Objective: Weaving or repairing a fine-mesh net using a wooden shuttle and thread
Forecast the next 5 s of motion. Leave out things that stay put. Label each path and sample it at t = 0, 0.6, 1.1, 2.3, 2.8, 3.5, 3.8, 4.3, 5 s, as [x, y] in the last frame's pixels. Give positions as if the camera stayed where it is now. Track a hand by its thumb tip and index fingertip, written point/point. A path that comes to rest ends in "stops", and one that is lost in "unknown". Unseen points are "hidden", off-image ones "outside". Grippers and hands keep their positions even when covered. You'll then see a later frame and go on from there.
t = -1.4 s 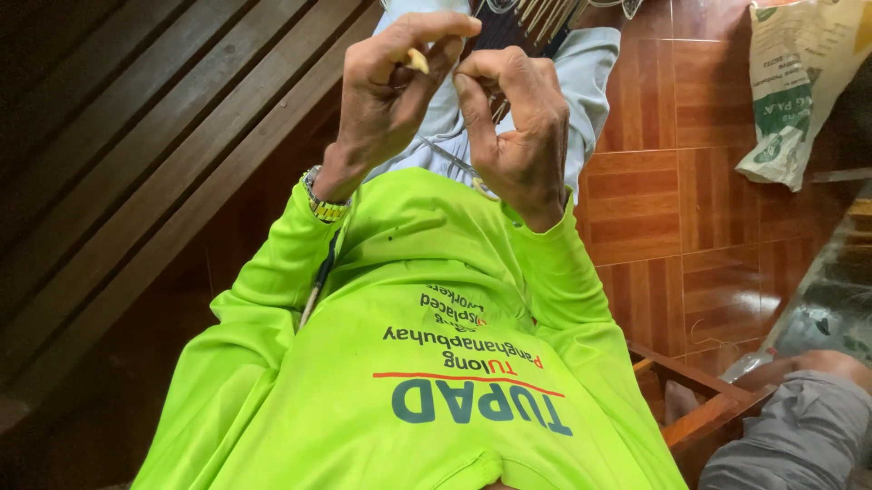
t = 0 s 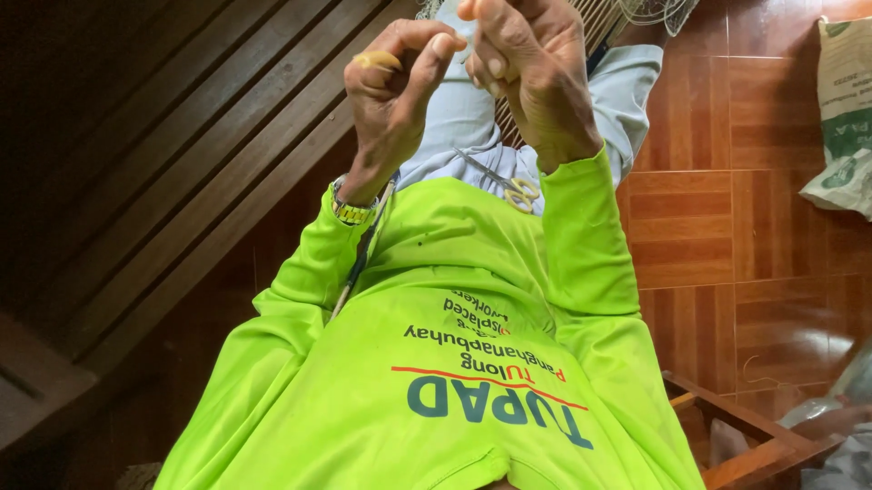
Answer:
wooden netting shuttle: [377, 61] [381, 23] [416, 92] [334, 77] [351, 50] [359, 67] [364, 80] [355, 59] [374, 89]
fine-mesh net with thread: [465, 41] [456, 36] [463, 49] [418, 17] [431, 22] [444, 32] [438, 28] stops
left hand: [444, 42]/[458, 45] [450, 42]/[458, 60] [461, 60]/[448, 56] [405, 35]/[420, 38] [429, 32]/[433, 50] [424, 36]/[431, 48] [424, 41]/[432, 46] [424, 39]/[432, 54] [431, 40]/[434, 40]
right hand: [486, 2]/[466, 20] [472, 34]/[432, 9] [478, 58]/[479, 61] outside/[418, 19] [441, 27]/[443, 36] [474, 28]/[461, 33] [451, 16]/[466, 63] [438, 28]/[433, 33] outside/[461, 39]

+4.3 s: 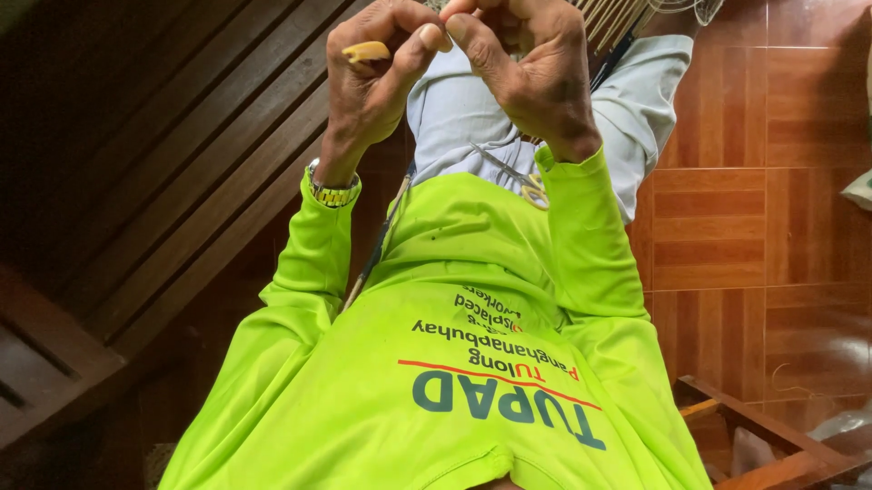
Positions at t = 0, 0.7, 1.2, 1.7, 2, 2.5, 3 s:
wooden netting shuttle: [365, 52] [384, 82] [366, 56] [375, 18] [384, 34] [347, 30] [357, 49]
right hand: [448, 19]/[444, 24] outside/[473, 29] outside/[485, 36] [448, 24]/outside [454, 19]/[455, 24] [484, 19]/[496, 33] [453, 29]/[468, 20]

